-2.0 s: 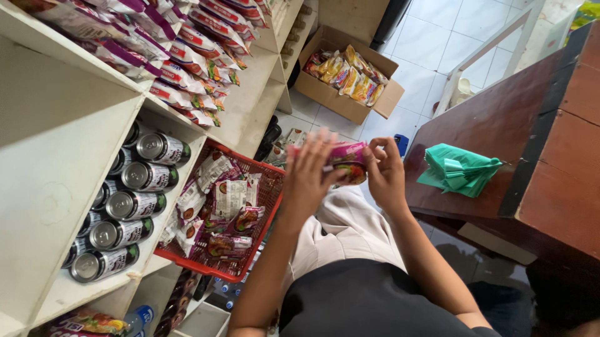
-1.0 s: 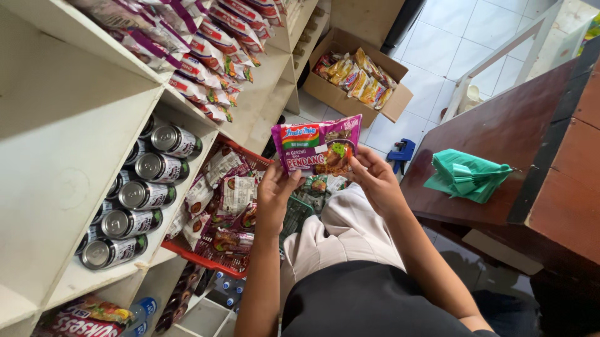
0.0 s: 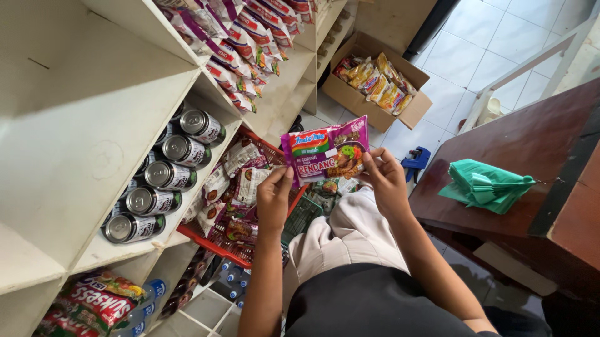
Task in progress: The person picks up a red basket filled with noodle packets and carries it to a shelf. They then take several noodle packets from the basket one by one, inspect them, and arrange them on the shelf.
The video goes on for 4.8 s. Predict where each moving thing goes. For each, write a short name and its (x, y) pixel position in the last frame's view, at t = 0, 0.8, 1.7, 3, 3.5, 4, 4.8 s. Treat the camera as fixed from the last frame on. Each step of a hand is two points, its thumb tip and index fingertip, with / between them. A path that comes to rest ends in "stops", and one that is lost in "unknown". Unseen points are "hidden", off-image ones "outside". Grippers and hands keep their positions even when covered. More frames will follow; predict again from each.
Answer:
purple Indomie Rendang noodle packet: (326, 152) (310, 28) outside hidden hidden hidden hidden
purple Indomie Rendang noodle packet: (251, 185) (251, 185) (251, 185) (251, 185) (256, 171) (303, 123) (461, 70)
left hand: (289, 171)/(297, 169) (307, 52)/(296, 45) outside (244, 182)/(222, 172) (248, 178)/(227, 166) (296, 149)/(284, 133) (458, 65)/(447, 62)
right hand: (367, 156)/(363, 158) (336, 74)/(347, 20) outside (259, 148)/(242, 133) (256, 155)/(246, 142) (325, 120)/(318, 110) (471, 79)/(481, 49)

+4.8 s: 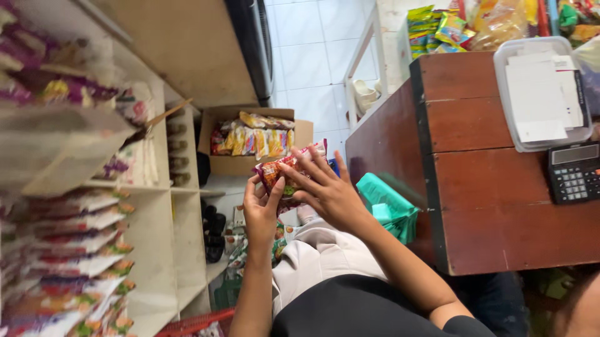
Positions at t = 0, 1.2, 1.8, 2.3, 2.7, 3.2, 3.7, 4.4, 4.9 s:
purple Indomie Rendang noodle packet: (291, 170) (327, 167) (328, 151) (326, 153) (329, 148) (338, 107) (347, 84) (347, 70) (346, 75)
left hand: (279, 182)/(272, 173) (288, 151)/(302, 157) (299, 149)/(304, 143) (292, 149)/(298, 143) (293, 140)/(300, 141) (306, 88)/(314, 92) (324, 44)/(337, 54) (384, 66)/(395, 39) (387, 56)/(390, 31)
right hand: (297, 197)/(287, 167) (364, 143)/(352, 147) (364, 144)/(360, 136) (366, 147)/(360, 150) (369, 142)/(363, 144) (376, 93)/(367, 93) (386, 71)/(374, 71) (392, 63)/(381, 62) (390, 65)/(380, 62)

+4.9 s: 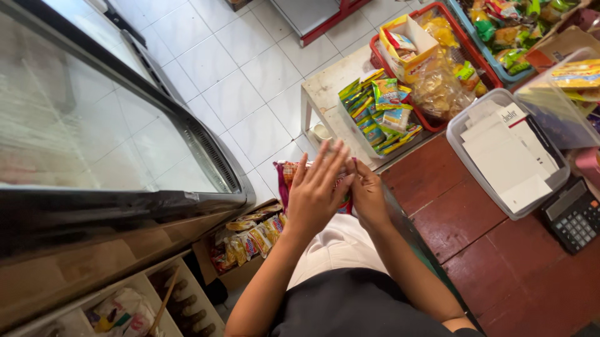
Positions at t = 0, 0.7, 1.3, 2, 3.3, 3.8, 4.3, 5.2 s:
purple Indomie Rendang noodle packet: (311, 185) (301, 189) (259, 284) outside outside outside outside outside
left hand: (346, 177)/(336, 147) (243, 195)/(239, 171) (223, 296)/(222, 275) outside outside outside outside outside
right hand: (350, 164)/(338, 161) (338, 160)/(321, 161) (270, 247)/(249, 243) outside outside outside outside outside

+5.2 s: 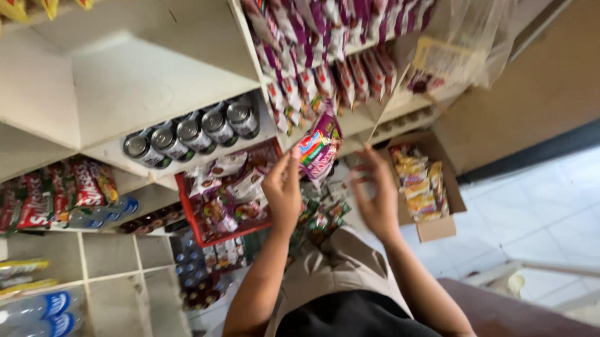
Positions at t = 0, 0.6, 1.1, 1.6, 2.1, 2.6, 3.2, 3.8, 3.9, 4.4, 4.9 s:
purple Indomie Rendang noodle packet: (320, 145) outside outside hidden hidden hidden hidden hidden hidden hidden hidden
purple Indomie Rendang noodle packet: (247, 185) (247, 185) (247, 185) (247, 185) (247, 185) (264, 183) (273, 201) (313, 203) (304, 201) (323, 203) (350, 201)
left hand: (298, 154)/(301, 145) (399, 19)/outside (379, 21)/outside (266, 154)/(257, 135) (246, 198)/(235, 187) (251, 201)/(243, 191) (256, 204)/(262, 199) (300, 195)/(296, 173) (333, 209)/(338, 184) (345, 221)/(347, 187) (300, 197)/(296, 176)
right hand: (353, 178)/(367, 145) (403, 13)/outside outside (344, 93)/(351, 59) (274, 189)/(276, 166) (278, 193)/(289, 184) (305, 206)/(300, 195) (336, 198)/(332, 190) (338, 201)/(335, 188) (359, 207)/(356, 190) (368, 217)/(388, 187)

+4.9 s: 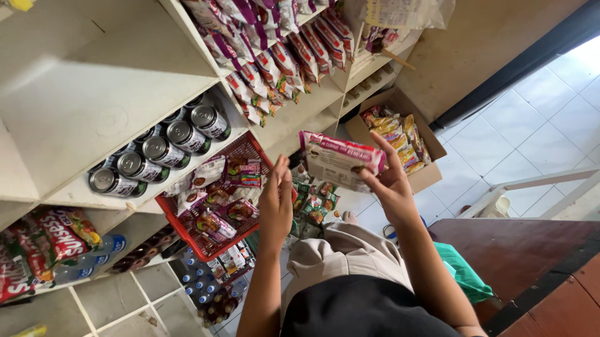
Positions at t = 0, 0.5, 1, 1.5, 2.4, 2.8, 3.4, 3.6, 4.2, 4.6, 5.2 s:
purple Indomie Rendang noodle packet: (341, 161) (319, 179) (325, 181) (342, 189) (338, 188) (332, 184) (346, 187) (362, 169) (324, 196) (293, 211) (252, 216)
left hand: (288, 176)/(278, 157) (294, 180)/(290, 152) (310, 183)/(303, 159) (309, 183)/(306, 162) (300, 176)/(294, 176) (291, 168)/(290, 171) (333, 177)/(332, 171) (302, 178)/(297, 164) (288, 181)/(293, 171) (260, 193)/(272, 180) (230, 201)/(242, 191)
right hand: (363, 175)/(374, 139) (372, 191)/(345, 180) (356, 168)/(352, 139) (375, 172)/(370, 168) (379, 163)/(371, 162) (375, 165)/(366, 171) (351, 187)/(350, 172) (379, 173)/(374, 165) (363, 180)/(357, 168) (348, 178)/(346, 181) (310, 190)/(316, 169)

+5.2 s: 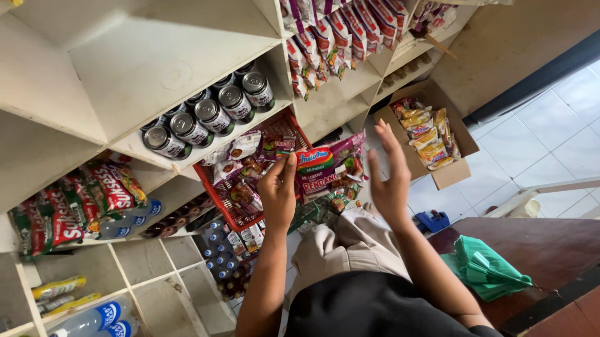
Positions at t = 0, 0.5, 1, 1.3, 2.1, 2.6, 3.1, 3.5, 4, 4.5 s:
purple Indomie Rendang noodle packet: (330, 167) (348, 123) (454, 5) outside outside hidden hidden hidden hidden hidden
purple Indomie Rendang noodle packet: (276, 183) (276, 183) (276, 183) (276, 183) (276, 183) (276, 183) (276, 183) (281, 169) (301, 158) (330, 143)
left hand: (293, 159)/(302, 151) (304, 124)/(313, 118) (452, 43)/(449, 19) outside outside outside (281, 174)/(265, 161) (275, 183)/(263, 166) (290, 169)/(270, 154) (319, 156)/(318, 152)
right hand: (372, 155)/(380, 134) (409, 125)/(422, 96) (434, 76)/(468, 28) outside outside outside (306, 144)/(296, 128) (284, 168)/(281, 151) (318, 147)/(316, 143) (368, 142)/(363, 139)

